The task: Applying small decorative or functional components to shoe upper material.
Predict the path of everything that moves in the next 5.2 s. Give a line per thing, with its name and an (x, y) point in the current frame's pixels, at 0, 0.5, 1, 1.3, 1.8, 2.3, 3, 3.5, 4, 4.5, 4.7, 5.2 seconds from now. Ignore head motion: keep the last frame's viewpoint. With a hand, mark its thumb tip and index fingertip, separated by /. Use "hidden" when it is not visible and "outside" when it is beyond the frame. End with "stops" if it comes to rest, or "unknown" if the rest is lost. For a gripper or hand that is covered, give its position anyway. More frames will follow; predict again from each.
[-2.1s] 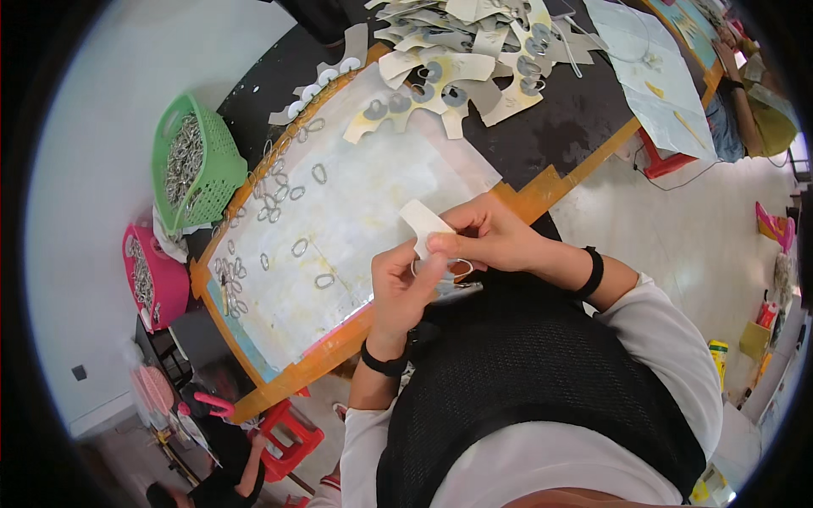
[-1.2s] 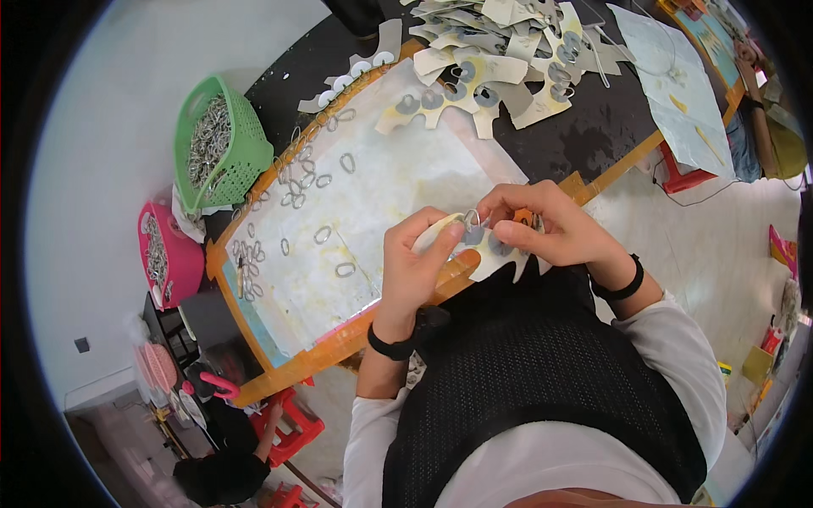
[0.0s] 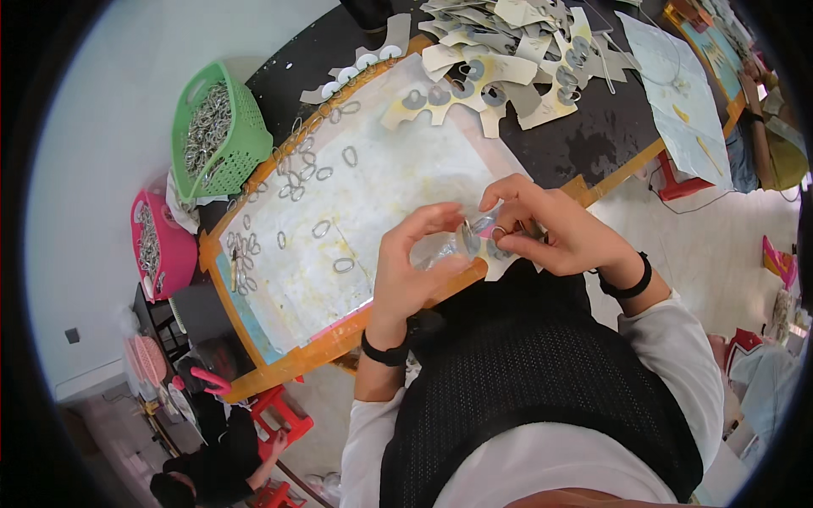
cream shoe upper piece with metal rings and grey patches: (493, 245) (494, 262) (482, 223) (478, 233) (477, 233) (459, 224) (453, 228) (457, 245) (460, 238) (466, 216) (470, 220) (459, 224)
left hand: (469, 239)/(468, 218) (492, 258)/(485, 258) (436, 244)/(424, 210) (485, 237)/(492, 230) (467, 250)/(475, 235) (443, 213)/(448, 208) (431, 215)/(443, 211) (449, 228)/(449, 231) (446, 216)/(451, 217) (467, 225)/(473, 231) (457, 221)/(467, 230) (444, 216)/(449, 211)
right hand: (508, 244)/(488, 206) (511, 256)/(522, 253) (507, 217)/(521, 222) (503, 229)/(517, 228) (495, 213)/(502, 236) (485, 213)/(490, 196) (464, 219)/(480, 211) (467, 235)/(476, 237) (466, 229)/(473, 241) (466, 201)/(473, 213) (475, 196)/(464, 187) (483, 204)/(471, 188)

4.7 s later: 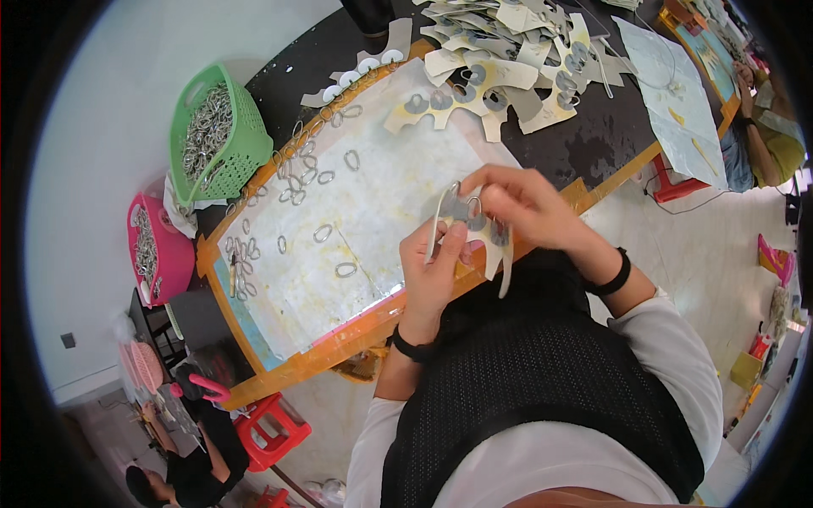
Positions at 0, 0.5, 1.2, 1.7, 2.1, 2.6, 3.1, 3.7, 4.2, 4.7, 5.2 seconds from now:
cream shoe upper piece with metal rings and grey patches: (475, 224) (463, 228) (462, 253) (469, 267) (472, 265) (472, 266) (476, 265) (473, 265) (472, 266) (463, 269) (445, 277)
left hand: (462, 225)/(472, 233) (450, 220)/(454, 215) (429, 253)/(390, 225) (367, 300)/(343, 266) (456, 295)/(462, 272) (459, 284)/(451, 259) (467, 272)/(466, 257) (469, 297)/(468, 275) (457, 298)/(472, 275) (425, 302)/(415, 278) (422, 308)/(415, 283)
right hand: (481, 200)/(469, 191) (489, 208)/(476, 192) (488, 249)/(496, 244) (498, 256)/(480, 239) (499, 260)/(476, 250) (493, 264)/(474, 254) (486, 260)/(472, 249) (498, 281)/(497, 268) (513, 247)/(496, 234) (510, 242)/(495, 224) (469, 292)/(447, 272)

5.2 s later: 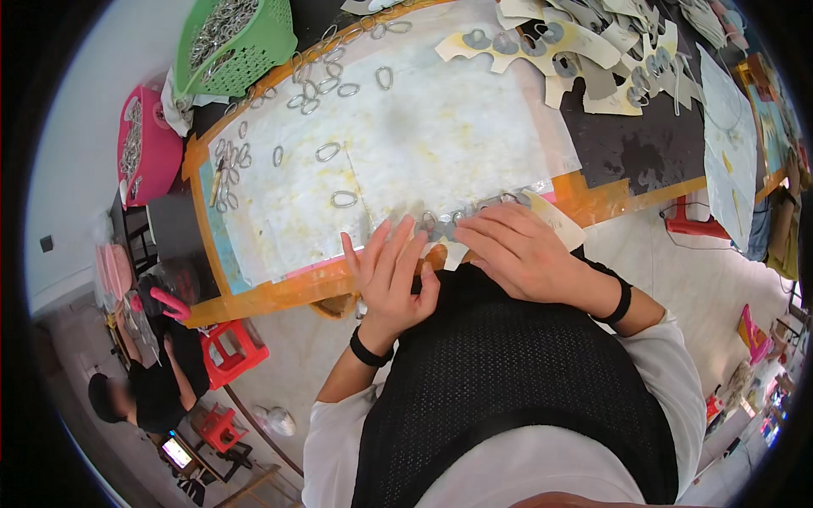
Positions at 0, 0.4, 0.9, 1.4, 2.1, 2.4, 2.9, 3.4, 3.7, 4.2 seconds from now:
cream shoe upper piece with metal rings and grey patches: (455, 234) (447, 236) (469, 226) (495, 204) (517, 229) (562, 232) (789, 192) (615, 23) stops
left hand: (422, 263)/(423, 232) (425, 257)/(419, 228) (425, 244)/(411, 223) (444, 278)/(389, 217) (499, 242)/(485, 245) (480, 207)/(480, 195) (427, 204)/(425, 183) (434, 217)/(438, 195) (434, 216)/(441, 196) (433, 214)/(441, 204)
right hand: (483, 260)/(466, 231) (464, 263)/(444, 237) (457, 253)/(439, 218) (446, 224)/(475, 228) (544, 229)/(523, 228) (639, 193)/(608, 217) unknown

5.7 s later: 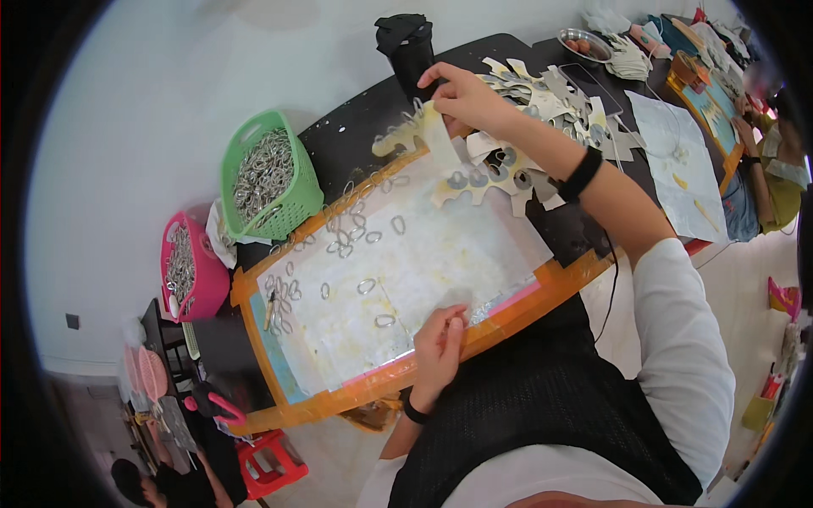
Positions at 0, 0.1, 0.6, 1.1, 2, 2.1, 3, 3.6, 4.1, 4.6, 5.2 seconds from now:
cream shoe upper piece with metal rings and yellow glue: (422, 130) (436, 139) (494, 258) (484, 278) (477, 303) (481, 302) (492, 299) (489, 298) (488, 295) (490, 291) (494, 292)
left hand: (464, 314)/(470, 304) (465, 309)/(476, 297) (510, 281)/(513, 277) (499, 299)/(492, 296) (520, 382)/(494, 328) (515, 386)/(503, 346) (517, 297)/(524, 291) (518, 296)/(521, 296) (518, 302)/(526, 294) (523, 305)/(528, 296) (521, 308)/(525, 297)
right hand: (438, 104)/(426, 83) (449, 121)/(436, 101) (541, 282)/(527, 253) (534, 286)/(524, 274) (523, 294)/(524, 290) (528, 285)/(527, 281) (549, 289)/(539, 272) (546, 296)/(535, 283) (550, 292)/(534, 281) (554, 294)/(543, 284) (553, 297)/(532, 288)

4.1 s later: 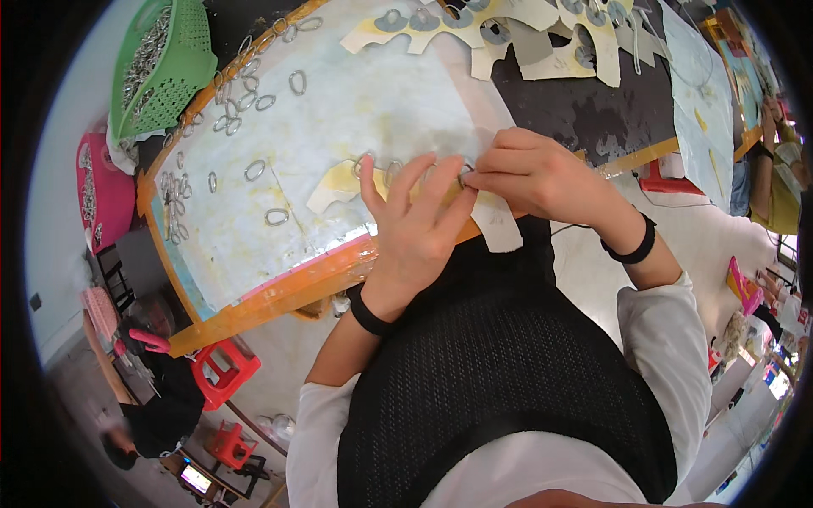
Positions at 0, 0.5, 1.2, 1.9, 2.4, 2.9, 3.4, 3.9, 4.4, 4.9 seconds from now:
small grey patch: (466, 178) (479, 180) (476, 179) (476, 192) (476, 189) (481, 190) (479, 193) (475, 191) (480, 179) (484, 190)
left hand: (460, 200)/(473, 192) (467, 206)/(475, 195) (464, 209)/(471, 196) (449, 223)/(464, 198) (451, 226)/(466, 198) (457, 233)/(475, 203) (454, 240)/(473, 206) (455, 237)/(471, 200) (457, 240)/(469, 207) (463, 240)/(472, 206)
right hand: (508, 195)/(487, 177) (513, 199)/(499, 183) (511, 203)/(482, 188) (510, 222)/(496, 179) (507, 224)/(495, 193) (505, 225)/(497, 201) (500, 229)/(496, 205) (501, 223)/(495, 202) (483, 182)/(480, 153) (495, 156)/(493, 130)

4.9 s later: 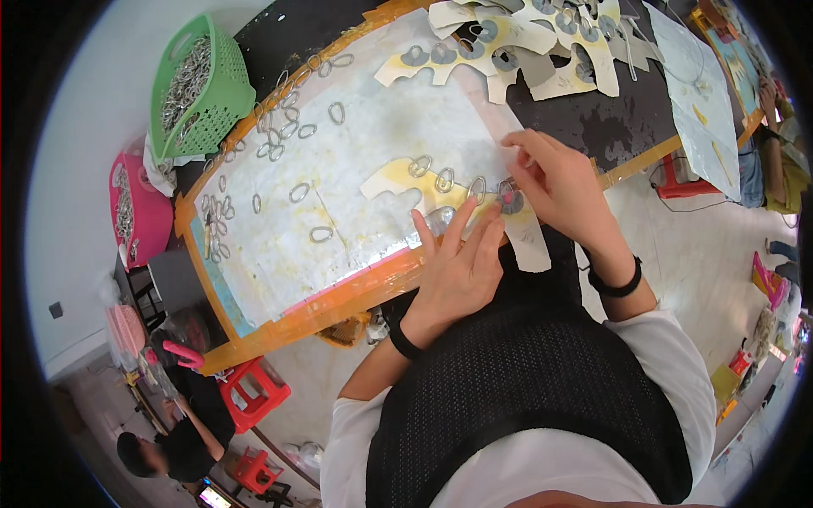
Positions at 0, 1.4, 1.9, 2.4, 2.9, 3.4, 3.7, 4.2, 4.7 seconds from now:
cream shoe upper piece with metal rings and yellow glue: (457, 194) (470, 210) (464, 209) (462, 260) (449, 250) (449, 247) (443, 250) (445, 218) (439, 218)
small grey patch: (509, 203) (508, 173) (502, 179) (495, 196) (488, 213) (490, 215) (484, 220) (485, 208) (474, 195)
left hand: (493, 251)/(500, 218) (423, 224)/(393, 203) (432, 242)/(391, 213) (432, 269)/(394, 233) (406, 273)/(374, 247) (408, 270)/(372, 252) (402, 272)/(363, 255) (401, 242)/(363, 229) (413, 276)/(374, 246)
right hand: (516, 171)/(512, 147) (472, 219)/(466, 206) (438, 225)/(435, 212) (450, 218)/(441, 203) (434, 256)/(421, 237) (427, 248)/(414, 226) (418, 257)/(402, 229) (411, 229)/(395, 198) (406, 257)/(373, 221)

